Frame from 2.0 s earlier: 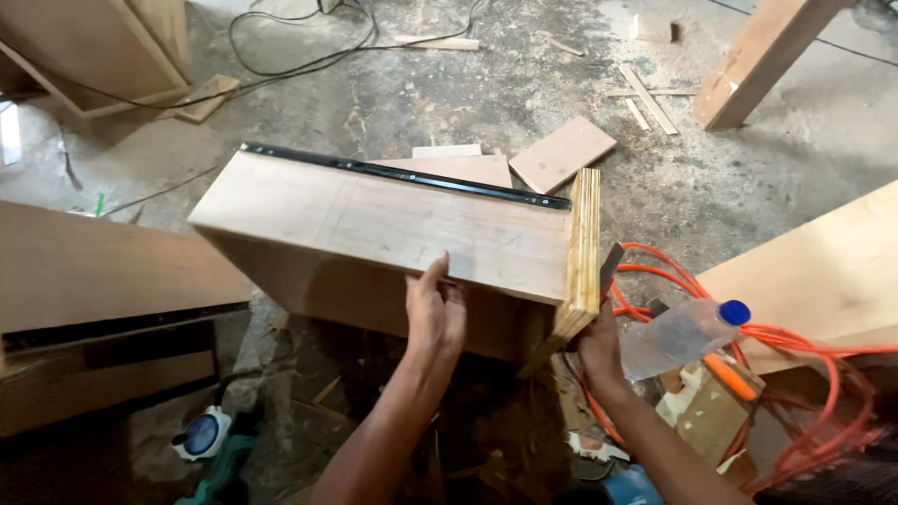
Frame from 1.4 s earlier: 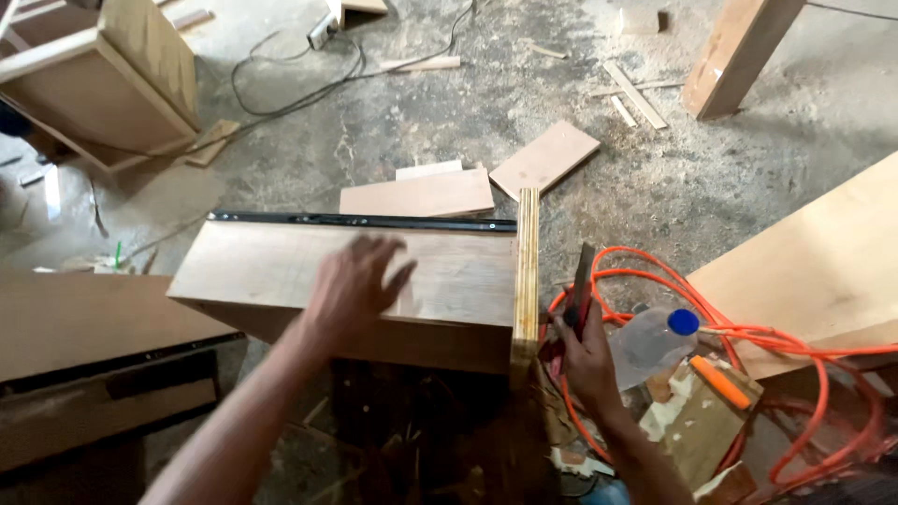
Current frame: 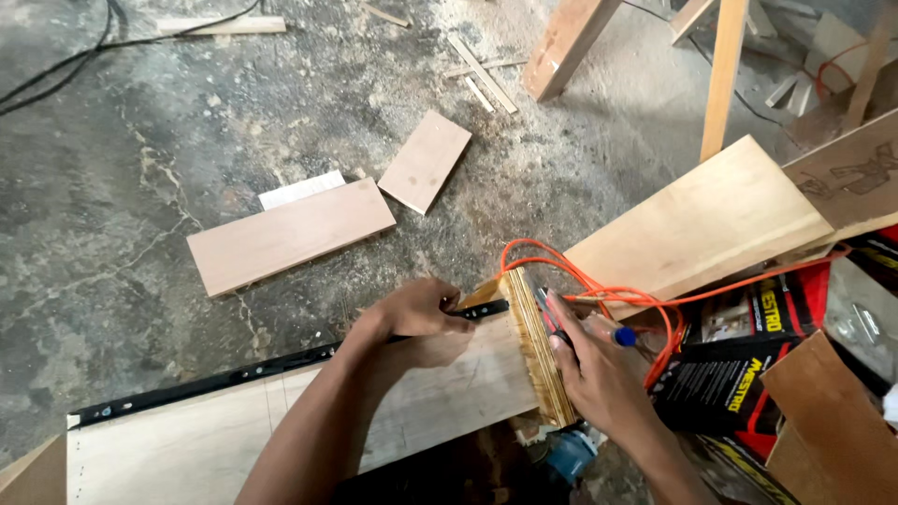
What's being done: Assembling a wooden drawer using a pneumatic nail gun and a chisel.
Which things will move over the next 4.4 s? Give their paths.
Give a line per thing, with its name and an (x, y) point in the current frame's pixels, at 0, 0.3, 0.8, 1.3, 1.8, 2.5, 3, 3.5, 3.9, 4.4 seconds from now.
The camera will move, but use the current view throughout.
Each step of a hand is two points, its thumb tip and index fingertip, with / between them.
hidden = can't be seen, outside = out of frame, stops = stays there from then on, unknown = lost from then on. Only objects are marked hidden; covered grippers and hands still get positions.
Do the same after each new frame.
wooden drawer with black slide rail: (320, 414) (316, 414) (318, 413) (308, 415) (304, 417) stops
red utility knife: (553, 321) (549, 323) (548, 319) (556, 347) (556, 339) (564, 390) (597, 460) outside (566, 373) (551, 345)
right hand: (555, 340)/(550, 292) (550, 342)/(545, 291) (550, 336)/(542, 285) (563, 377)/(551, 320) (567, 366)/(543, 315) (576, 437)/(565, 372) outside/(602, 451) outside/(597, 500) (563, 394)/(561, 338) (558, 364)/(543, 315)

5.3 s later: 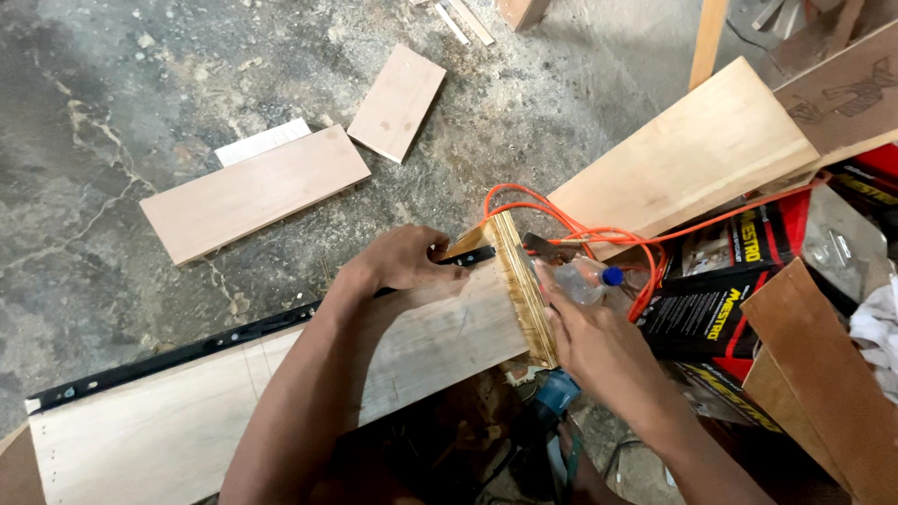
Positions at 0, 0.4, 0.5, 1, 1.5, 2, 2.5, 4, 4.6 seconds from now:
wooden drawer with black slide rail: (288, 382) (289, 382) (285, 384) (289, 392) (287, 392) (285, 396) (281, 399) (401, 351) (361, 382)
red utility knife: (544, 295) (552, 312) (551, 327) (556, 340) (558, 350) (560, 360) (558, 362) (540, 417) hidden
left hand: (466, 276)/(430, 264) (466, 275)/(428, 264) (467, 276)/(428, 263) (465, 282)/(430, 270) (467, 286)/(429, 272) (468, 287)/(442, 269) (462, 287)/(456, 267) (473, 281)/(466, 271) (472, 294)/(440, 245)
right hand: (553, 313)/(535, 272) (558, 342)/(545, 285) (563, 355)/(547, 298) (564, 379)/(552, 317) (566, 386)/(558, 332) (565, 396)/(558, 346) (565, 399)/(559, 346) (554, 409)/(548, 399) (613, 346)/(601, 342)

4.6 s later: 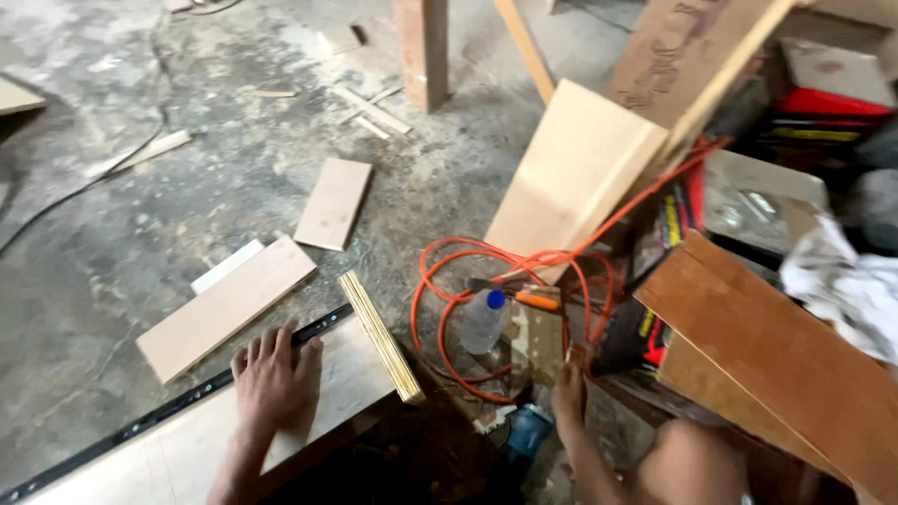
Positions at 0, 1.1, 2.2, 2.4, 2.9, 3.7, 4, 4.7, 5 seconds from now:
wooden drawer with black slide rail: (210, 442) (226, 439) (224, 475) (220, 478) (180, 500) stops
chisel with orange handle: (515, 295) (567, 327) (472, 355) (441, 348) (450, 343) (415, 313) (407, 316) (394, 322) (421, 326)
left hand: (319, 345)/(291, 310) (301, 338)/(291, 335) (300, 361)/(274, 373) (304, 377)/(278, 388) (282, 416)/(277, 406) (288, 412)/(283, 396) (274, 340)/(276, 372) (113, 337)/(140, 364) (133, 331)/(159, 352)
right hand: (564, 364)/(556, 364) (559, 331)/(575, 333) (495, 406)/(474, 363) (457, 393)/(421, 360) (462, 377)/(433, 339) (401, 324)/(410, 320) (386, 322)/(405, 320) (375, 330)/(387, 316) (410, 334)/(403, 318)

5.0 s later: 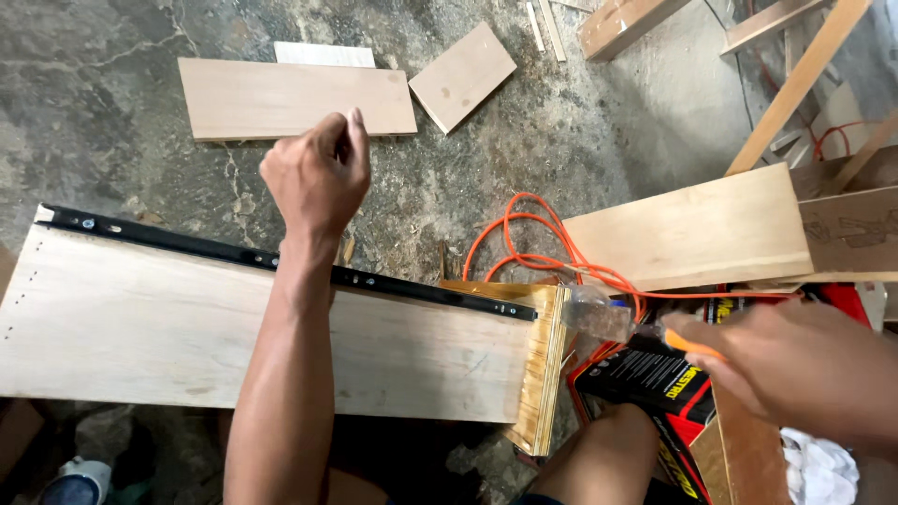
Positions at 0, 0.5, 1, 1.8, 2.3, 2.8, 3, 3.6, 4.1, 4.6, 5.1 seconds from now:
wooden drawer with black slide rail: (281, 334) (281, 334) (281, 334) (322, 320) (310, 324) (302, 323) (303, 327) (293, 328) (288, 331) (280, 336) (292, 329)
chisel with orange handle: (645, 331) (646, 313) (653, 306) (677, 351) (668, 348) (657, 336) (656, 337) (662, 343) (661, 319) (644, 301) (627, 315)
left hand: (350, 113)/(352, 157) (374, 112)/(366, 153) (373, 115)/(357, 154) (325, 286)/(284, 255) (316, 290)/(275, 257) (310, 290)/(269, 253) (310, 297)/(267, 258) (305, 297)/(261, 258) (301, 287)/(267, 248) (303, 282)/(269, 247) (299, 284)/(266, 254)
right hand: (694, 358)/(680, 332) (697, 351)/(675, 324) (698, 315)/(721, 325) (727, 383)/(708, 353) (706, 399)/(720, 387) (697, 368)/(681, 357) (697, 368)/(683, 364) (703, 367)/(685, 363) (701, 334)/(720, 357) (677, 299)/(718, 312) (652, 328)/(682, 342)

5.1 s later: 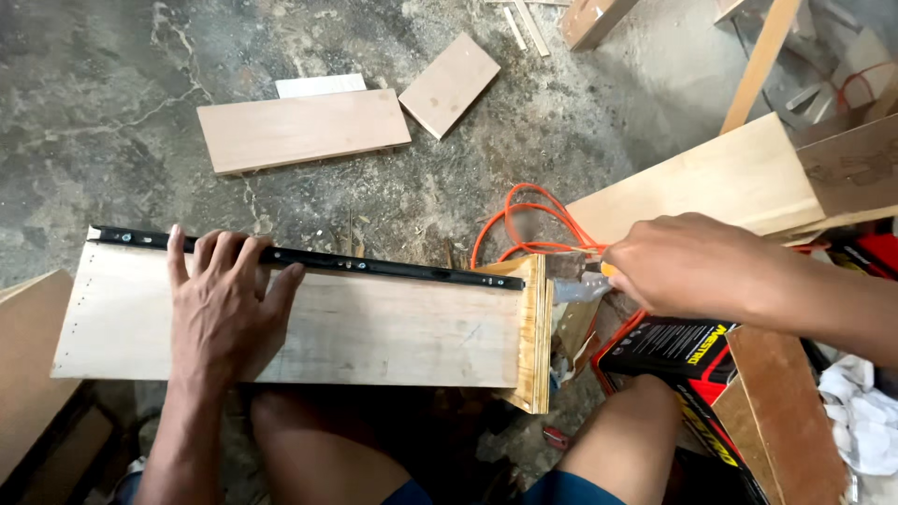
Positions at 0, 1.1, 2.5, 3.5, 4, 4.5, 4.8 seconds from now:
wooden drawer with black slide rail: (306, 320) (323, 330) (341, 321) (311, 330) (304, 321) (308, 323) (315, 327)
chisel with orange handle: (595, 268) (588, 282) (630, 328) (616, 299) (603, 283) (610, 299) (610, 300)
right hand: (618, 276)/(649, 285) (616, 315)/(623, 324) (659, 354)/(655, 335) (659, 318)/(677, 316) (634, 291)/(657, 298) (650, 319)/(648, 310) (650, 320)/(657, 305)

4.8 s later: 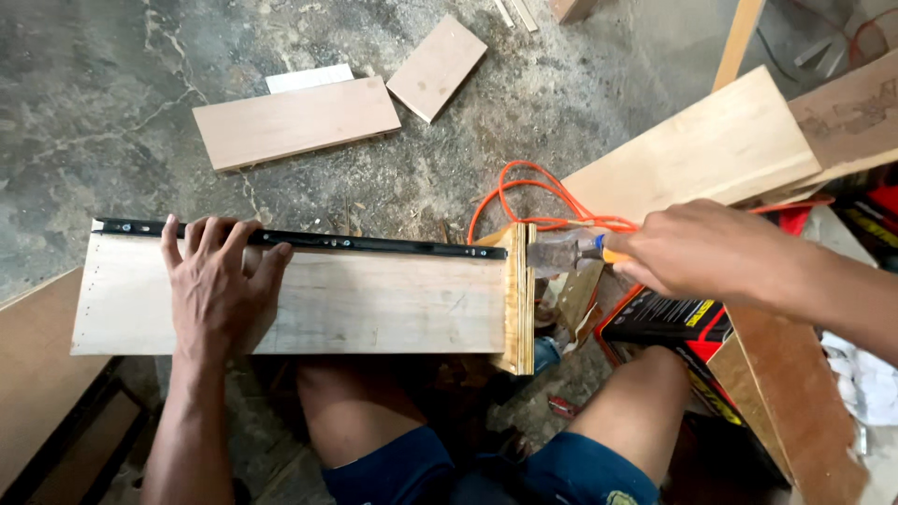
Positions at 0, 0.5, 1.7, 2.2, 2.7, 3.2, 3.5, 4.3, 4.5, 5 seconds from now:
wooden drawer with black slide rail: (306, 296) (312, 301) (317, 296) (322, 299) (327, 301) (327, 301) (329, 301) (315, 298) (321, 299) (325, 302)
chisel with orange handle: (586, 254) (568, 266) (574, 253) (590, 252) (578, 257) (574, 300) (565, 254) (566, 250) (570, 254) (579, 252)
right hand: (625, 268)/(632, 255) (595, 280)/(612, 287) (608, 256)/(624, 269) (610, 262)/(638, 255) (594, 265)/(611, 264) (599, 328)/(595, 308) (596, 274)/(605, 274) (590, 267)/(609, 267) (591, 266)/(612, 265) (600, 260)/(611, 258)

